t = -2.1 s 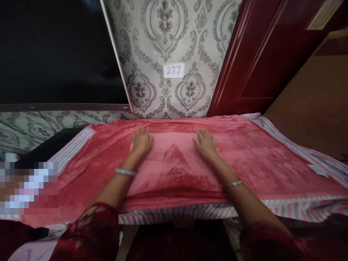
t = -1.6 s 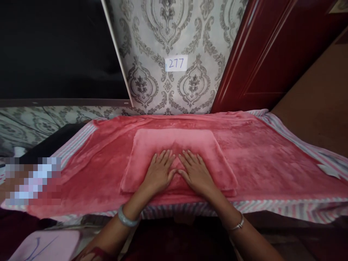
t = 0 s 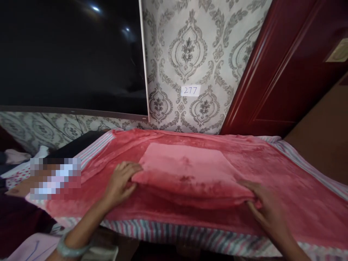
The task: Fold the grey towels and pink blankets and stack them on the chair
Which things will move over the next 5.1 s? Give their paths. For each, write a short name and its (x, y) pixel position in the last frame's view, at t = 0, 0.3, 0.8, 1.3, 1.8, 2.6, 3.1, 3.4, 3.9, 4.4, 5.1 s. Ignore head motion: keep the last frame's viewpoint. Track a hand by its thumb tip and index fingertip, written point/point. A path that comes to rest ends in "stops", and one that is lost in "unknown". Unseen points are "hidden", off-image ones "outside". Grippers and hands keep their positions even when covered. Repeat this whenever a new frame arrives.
folded pink fleece blanket: (188, 173) (206, 159) (184, 178) (185, 179) (183, 174) stops
left hand: (135, 179)/(142, 172) (132, 125)/(135, 119) unknown
right hand: (247, 197)/(238, 184) (283, 135)/(281, 126) (215, 151)/(212, 154) (215, 155)/(214, 152) (184, 162)/(182, 153) (204, 155)/(207, 150) (210, 168)/(211, 160) (191, 192)/(189, 176) (192, 193)/(189, 177) (231, 200)/(232, 187) (233, 189)/(230, 189)

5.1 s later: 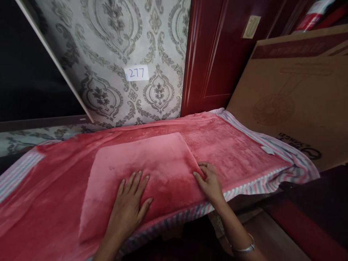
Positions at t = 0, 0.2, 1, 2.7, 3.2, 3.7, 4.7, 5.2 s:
folded pink fleece blanket: (142, 179) (142, 179) (147, 180) (145, 182) (155, 177) (153, 178) (147, 179) (145, 179)
left hand: (148, 197)/(149, 176) (148, 197)/(149, 177) (82, 213)/(91, 208) (80, 238)/(88, 235) unknown
right hand: (194, 171)/(193, 170) (193, 170)/(191, 168) (201, 171)/(201, 171) (208, 177)/(209, 176) (183, 153)/(186, 156) (184, 145)/(185, 149) (182, 136)/(181, 142) (179, 136)/(179, 142)

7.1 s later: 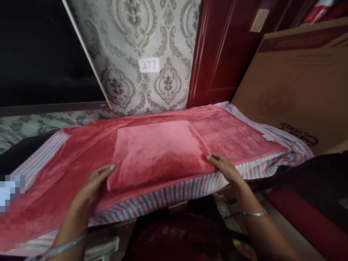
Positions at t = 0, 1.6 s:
left hand: (116, 166)/(117, 167) (115, 185)/(121, 190)
right hand: (206, 156)/(206, 160) (210, 163)/(207, 164)

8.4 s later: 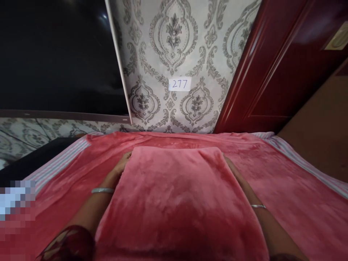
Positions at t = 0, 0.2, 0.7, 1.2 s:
left hand: (143, 157)/(143, 149) (138, 148)/(140, 147) (142, 150)/(140, 154) (143, 150)/(141, 145)
right hand: (213, 152)/(211, 151) (216, 152)/(210, 157) (214, 155)/(216, 158) (220, 162)/(216, 156)

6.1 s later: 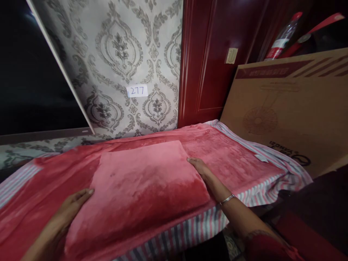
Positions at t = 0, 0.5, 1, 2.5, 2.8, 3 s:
folded pink fleece blanket: (142, 187) (150, 185) (151, 184) (145, 189) stops
left hand: (97, 185)/(93, 193) (107, 179)/(102, 185) (109, 160)/(105, 167) (122, 167)/(115, 160) (109, 165)/(105, 161) (107, 165)/(104, 166)
right hand: (186, 157)/(186, 163) (184, 156)/(185, 160) (177, 147)/(177, 151) (169, 155)/(171, 149) (175, 153)/(177, 148) (176, 152)/(178, 146)

